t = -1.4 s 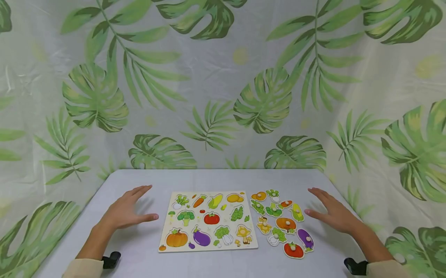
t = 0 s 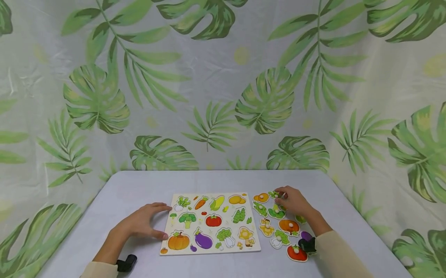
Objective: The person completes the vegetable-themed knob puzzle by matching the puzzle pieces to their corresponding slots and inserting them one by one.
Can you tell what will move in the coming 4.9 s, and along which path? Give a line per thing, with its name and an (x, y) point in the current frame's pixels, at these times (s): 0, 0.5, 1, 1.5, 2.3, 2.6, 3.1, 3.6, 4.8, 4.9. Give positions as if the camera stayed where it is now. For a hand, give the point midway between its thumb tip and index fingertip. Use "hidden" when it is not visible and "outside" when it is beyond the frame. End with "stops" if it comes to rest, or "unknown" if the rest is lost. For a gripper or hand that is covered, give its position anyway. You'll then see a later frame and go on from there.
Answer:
white radish puzzle piece with green leaves: (275, 195) (275, 196) (274, 197) (270, 194) (248, 193) (237, 194) (223, 194) (212, 196) (189, 203) (187, 203)
right hand: (276, 195) (278, 196) (278, 195) (274, 192) (252, 193) (241, 193) (227, 193) (216, 195) (194, 202) (193, 202)

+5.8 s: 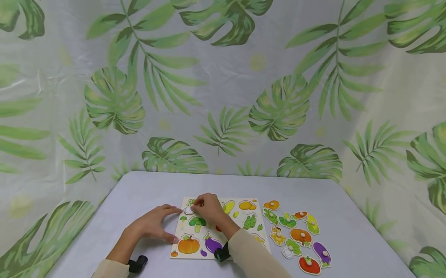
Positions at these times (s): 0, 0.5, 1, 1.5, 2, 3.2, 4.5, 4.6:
right hand: (196, 206) (195, 206) (194, 206) (199, 205) (209, 204) (265, 202) (301, 212) (302, 213)

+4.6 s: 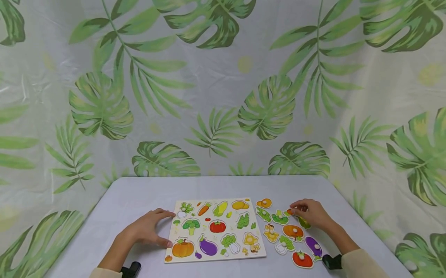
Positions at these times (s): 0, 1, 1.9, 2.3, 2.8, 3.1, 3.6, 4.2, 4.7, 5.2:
orange carrot puzzle piece: (291, 211) (290, 209) (288, 202) (281, 200) (270, 198) (262, 197) (245, 197) (226, 201) (213, 204) (205, 208)
right hand: (293, 209) (294, 207) (290, 200) (283, 199) (272, 198) (265, 197) (248, 198) (229, 201) (216, 203) (209, 205)

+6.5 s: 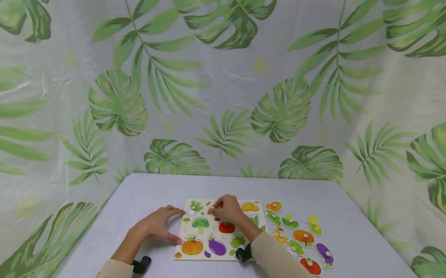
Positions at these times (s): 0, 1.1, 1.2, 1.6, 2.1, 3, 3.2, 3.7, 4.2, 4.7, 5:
right hand: (216, 209) (235, 205) (237, 205) (250, 205) (271, 206) (304, 214) (308, 216) (314, 222) (316, 223) stops

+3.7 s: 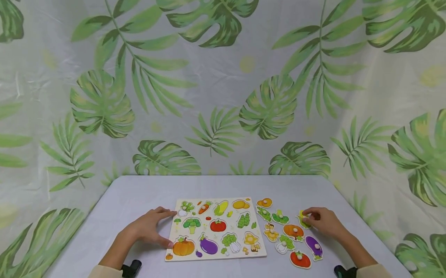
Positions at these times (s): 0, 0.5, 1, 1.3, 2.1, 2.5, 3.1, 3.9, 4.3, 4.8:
yellow corn puzzle piece: (304, 219) (304, 219) (304, 218) (304, 217) (294, 210) (289, 207) (278, 202) (260, 196) (253, 196) (242, 197)
right hand: (304, 216) (306, 217) (307, 217) (308, 215) (297, 208) (293, 205) (282, 200) (265, 195) (259, 193) (247, 195)

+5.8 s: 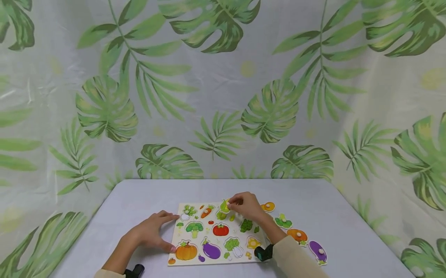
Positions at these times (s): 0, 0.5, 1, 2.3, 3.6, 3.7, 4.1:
right hand: (231, 204) (227, 208) (227, 210) (231, 208) (260, 203) (261, 203) (267, 203)

